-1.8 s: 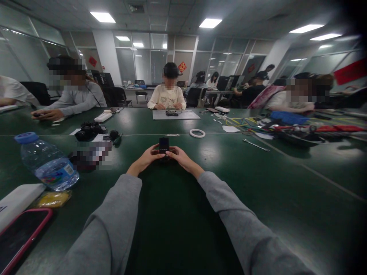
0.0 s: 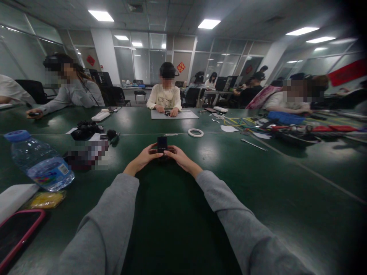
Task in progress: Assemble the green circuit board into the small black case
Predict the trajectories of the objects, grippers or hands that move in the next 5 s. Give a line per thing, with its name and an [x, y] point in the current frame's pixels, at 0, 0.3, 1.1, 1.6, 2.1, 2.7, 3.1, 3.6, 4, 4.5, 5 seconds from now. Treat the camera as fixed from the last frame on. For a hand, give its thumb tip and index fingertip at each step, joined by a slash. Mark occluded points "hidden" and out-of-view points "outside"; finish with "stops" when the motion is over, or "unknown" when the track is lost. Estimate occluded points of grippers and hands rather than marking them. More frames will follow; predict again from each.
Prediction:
small black case: [162, 144] [162, 144] [162, 148] [156, 156] stops
left hand: [161, 155]/[160, 143] [161, 155]/[160, 143] [153, 142]/[156, 144] [151, 141]/[154, 142] [148, 143]/[149, 144] [139, 149]/[131, 151] [138, 147]/[126, 150] [142, 154]/[131, 155] [146, 169]/[139, 161] [149, 175]/[142, 165] [151, 173]/[144, 165]
right hand: [165, 153]/[165, 148] [165, 155]/[166, 147] [163, 156]/[165, 144] [162, 161]/[158, 150] [158, 157]/[164, 147] [174, 150]/[183, 152] [171, 155]/[182, 153] [174, 167]/[182, 160] [175, 169]/[182, 162] [175, 170]/[181, 162] [177, 169]/[174, 167]

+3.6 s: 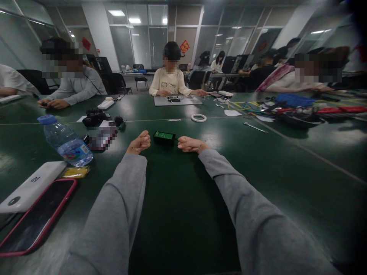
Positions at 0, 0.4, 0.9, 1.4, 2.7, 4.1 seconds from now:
left hand: [150, 136]/[140, 138] [155, 149]/[148, 142] [158, 153]/[151, 146] [160, 151]/[153, 146] [160, 150]/[153, 146] [158, 132]/[157, 131]
right hand: [179, 147]/[187, 141] [180, 148]/[186, 143] [180, 149]/[186, 143] [181, 148]/[179, 147] [180, 147]/[176, 145] unknown

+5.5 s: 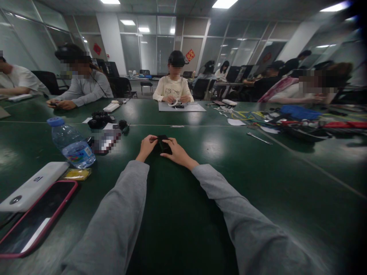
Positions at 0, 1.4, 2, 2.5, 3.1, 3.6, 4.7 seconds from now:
small black case: [164, 145] [174, 139] [170, 140] stops
green circuit board: hidden [158, 142] [158, 141] [158, 142] [153, 145] [146, 143] [145, 144]
left hand: [157, 140]/[157, 138] [159, 138]/[154, 134] [160, 139]/[153, 137] [160, 139]/[154, 134] [152, 141]/[152, 135] [146, 139]/[148, 133] [146, 136]/[147, 134]
right hand: [162, 155]/[163, 141] [172, 145]/[175, 135] [169, 147]/[171, 136] stops

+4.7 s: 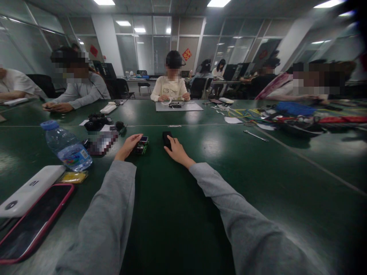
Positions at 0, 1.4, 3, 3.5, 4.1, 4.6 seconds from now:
green circuit board: [142, 145] [153, 145] hidden hidden [154, 145] [154, 145]
left hand: [142, 137]/[143, 135] [152, 140]/[150, 142] unknown

